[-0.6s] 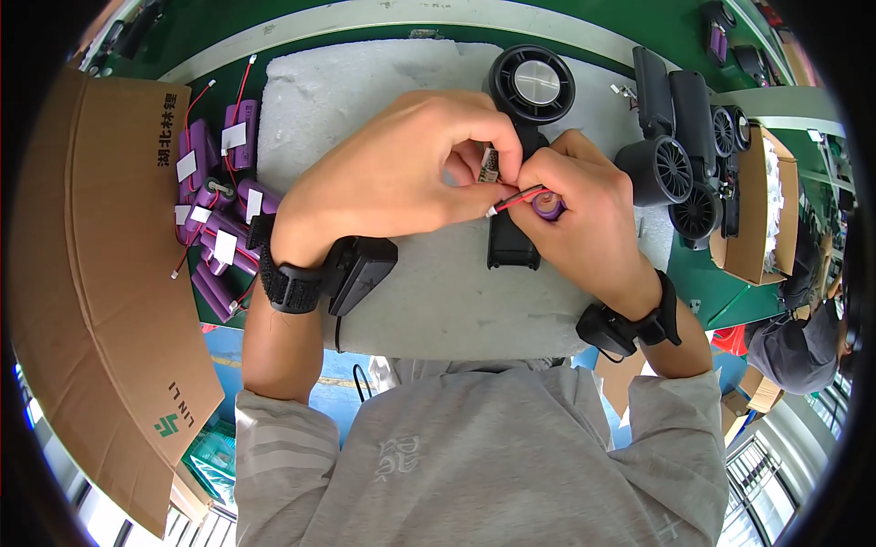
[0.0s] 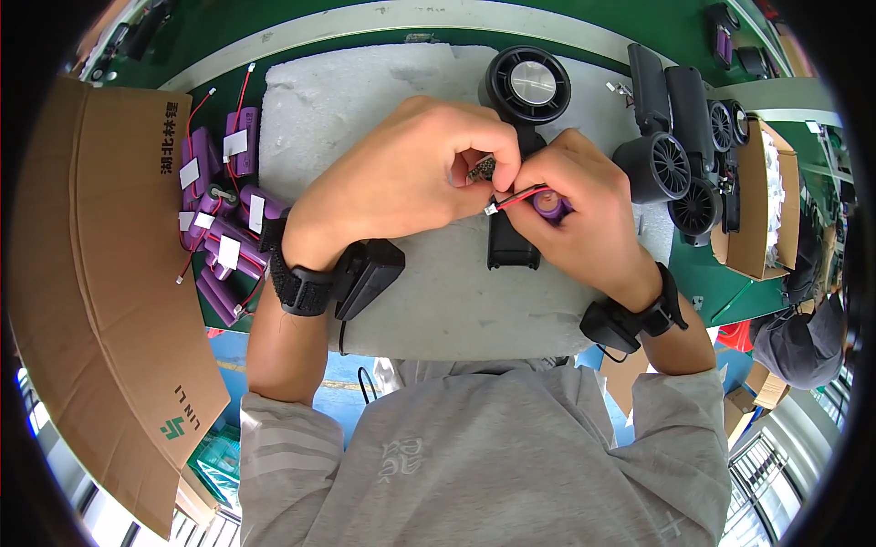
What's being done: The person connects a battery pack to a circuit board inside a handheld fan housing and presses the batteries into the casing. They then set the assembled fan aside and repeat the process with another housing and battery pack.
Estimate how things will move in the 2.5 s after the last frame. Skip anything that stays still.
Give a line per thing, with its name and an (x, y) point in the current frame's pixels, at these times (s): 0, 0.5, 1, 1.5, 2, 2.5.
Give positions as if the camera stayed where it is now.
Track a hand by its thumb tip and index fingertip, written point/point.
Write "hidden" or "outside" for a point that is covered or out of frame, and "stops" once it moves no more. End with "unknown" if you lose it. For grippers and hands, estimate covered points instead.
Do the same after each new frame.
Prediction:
purple battery pack with wires: (550, 204) (583, 192) (579, 211) (595, 198) (581, 211) (585, 204)
small circuit board: (482, 170) (489, 168) (493, 156) (502, 158) (504, 165) (513, 164)
left hand: (485, 189)/(495, 179) (507, 196)/(498, 175) (539, 178)/(492, 176) (542, 187)/(509, 176) (503, 197)/(516, 174) (508, 196)/(530, 163)
right hand: (514, 194)/(518, 181) (542, 175)/(539, 167) (531, 188)/(536, 181) (538, 191)/(540, 179) (527, 205)/(532, 196) (532, 198)/(537, 189)

